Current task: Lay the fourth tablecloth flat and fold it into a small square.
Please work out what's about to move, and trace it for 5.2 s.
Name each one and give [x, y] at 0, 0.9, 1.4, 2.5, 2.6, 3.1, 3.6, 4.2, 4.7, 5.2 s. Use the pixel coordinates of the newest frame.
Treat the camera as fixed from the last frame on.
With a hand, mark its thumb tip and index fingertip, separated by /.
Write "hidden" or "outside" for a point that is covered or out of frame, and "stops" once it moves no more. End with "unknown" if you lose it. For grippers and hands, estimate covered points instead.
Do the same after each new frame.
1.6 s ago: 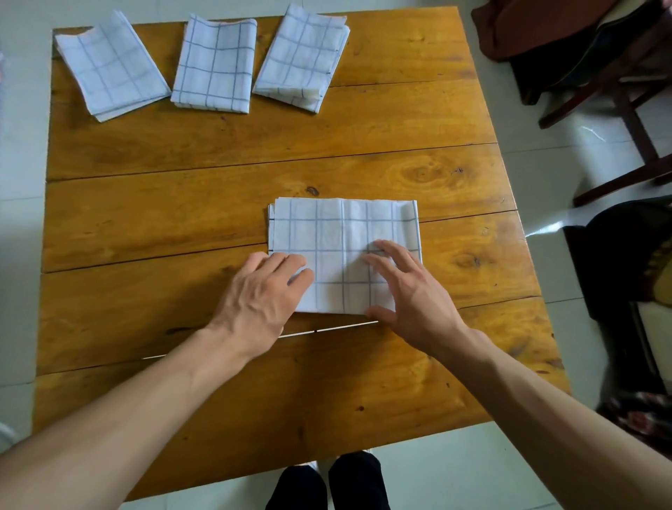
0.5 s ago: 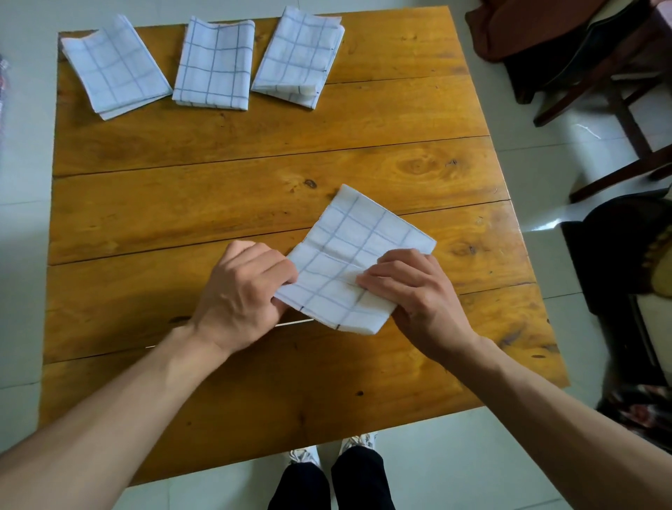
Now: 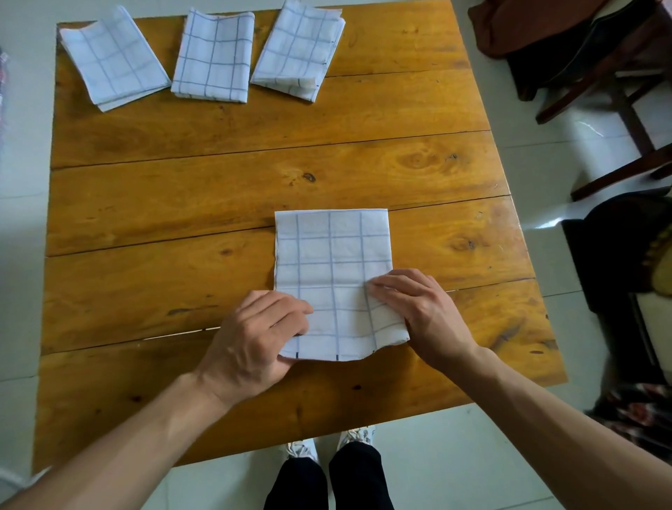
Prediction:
white checked tablecloth: [334, 285] [335, 261] [335, 247] stops
left hand: [290, 337]/[299, 338] [290, 289]/[287, 282] [296, 262]/[274, 236] [296, 264]/[274, 229] [295, 269]/[285, 243] [303, 268]/[293, 262] [304, 269]/[293, 263] [334, 265]/[327, 217] [313, 271]/[302, 212] [299, 281]/[325, 249]
right hand: [382, 317]/[373, 287] [395, 296]/[391, 277] [389, 263]/[393, 256] [387, 258]/[400, 232] [387, 259]/[400, 233] [326, 272]/[324, 251] [355, 271]/[364, 211] [352, 269]/[367, 206] [367, 268]/[382, 208] [376, 293]/[378, 227]

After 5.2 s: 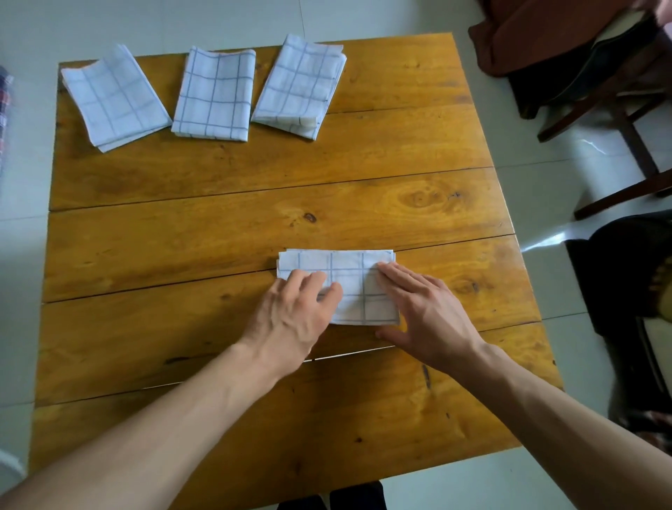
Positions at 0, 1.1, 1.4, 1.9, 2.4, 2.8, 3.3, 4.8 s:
white checked tablecloth: [337, 287] [383, 270] outside hidden hidden hidden hidden hidden
left hand: [298, 326]/[324, 294] [337, 280]/[326, 285] unknown
right hand: [376, 339]/[378, 270] [446, 263]/[433, 270] unknown

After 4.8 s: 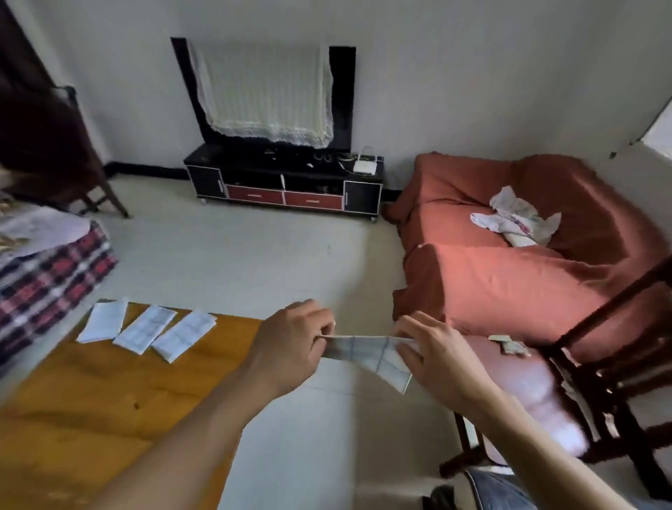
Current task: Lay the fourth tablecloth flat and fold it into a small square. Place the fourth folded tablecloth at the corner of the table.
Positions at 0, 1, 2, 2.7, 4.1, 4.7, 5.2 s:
white checked tablecloth: [368, 355] [245, 244] [177, 259] [194, 246] [231, 345] stops
left hand: [317, 338]/[324, 339] [221, 250]/[222, 245] [147, 263]/[150, 258] [185, 241]/[176, 251] [245, 335]/[242, 351] [243, 331]/[241, 346] [239, 332]/[237, 344]
right hand: [401, 344]/[403, 345] [259, 229]/[258, 228] [179, 249]/[180, 247] [181, 244]/[182, 240] [229, 329]/[218, 339] [229, 329]/[216, 341] [211, 328]/[201, 338]

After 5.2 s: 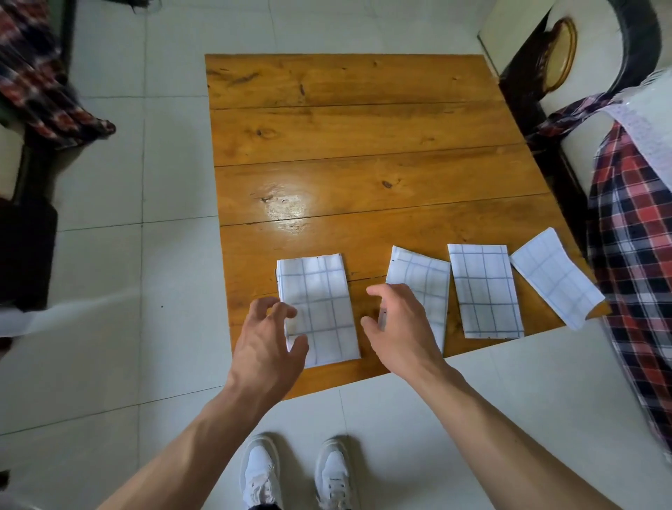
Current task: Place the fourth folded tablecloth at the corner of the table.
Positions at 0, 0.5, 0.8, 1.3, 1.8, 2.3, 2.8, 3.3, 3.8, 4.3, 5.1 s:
white checked tablecloth with uneven edges: [419, 291] [391, 307] [384, 308] [375, 299] [382, 301] [385, 299] [392, 299] [398, 297] stops
white tablecloth with dark grid: [485, 290] [485, 290] [485, 290] [485, 290] [485, 290] [485, 290] [485, 290] [485, 290] [478, 290] [461, 280] [470, 280]
left hand: [303, 332]/[293, 308] [402, 340]/[398, 307] [409, 355]/[400, 310] [401, 350]/[388, 313] [346, 351]/[346, 313] [353, 351]/[343, 313] [358, 356]/[343, 316] [458, 341]/[448, 311] [479, 351]/[471, 314] [466, 328]/[455, 297] [527, 322]/[513, 294]
right hand: [364, 311]/[367, 282] [421, 346]/[433, 301] [421, 358]/[426, 306] [408, 333]/[406, 287] [411, 333]/[405, 293] [403, 332]/[403, 293] [404, 328]/[404, 292] [488, 321]/[491, 285] [499, 329]/[494, 288] [484, 318]/[474, 276] [558, 288]/[549, 262]

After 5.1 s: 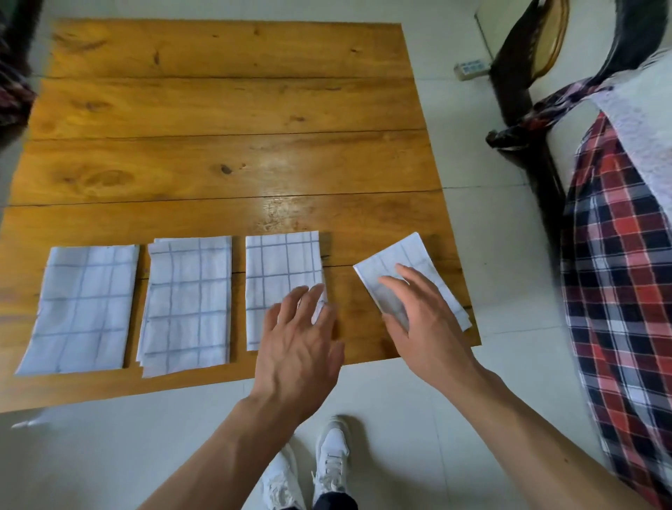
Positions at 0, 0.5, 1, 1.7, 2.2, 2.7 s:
white tablecloth with faint grid: [411, 287] [406, 297] [382, 281] [372, 278] stops
left hand: [337, 347]/[330, 311] [431, 362]/[415, 314] [379, 340]/[375, 304] [364, 339]/[361, 296] [284, 367]/[294, 310] [280, 358]/[288, 313]
right hand: [383, 309]/[382, 276] [436, 340]/[431, 301] [405, 334]/[406, 297] [386, 328]/[390, 296] [350, 342]/[340, 301] [344, 339]/[338, 298]

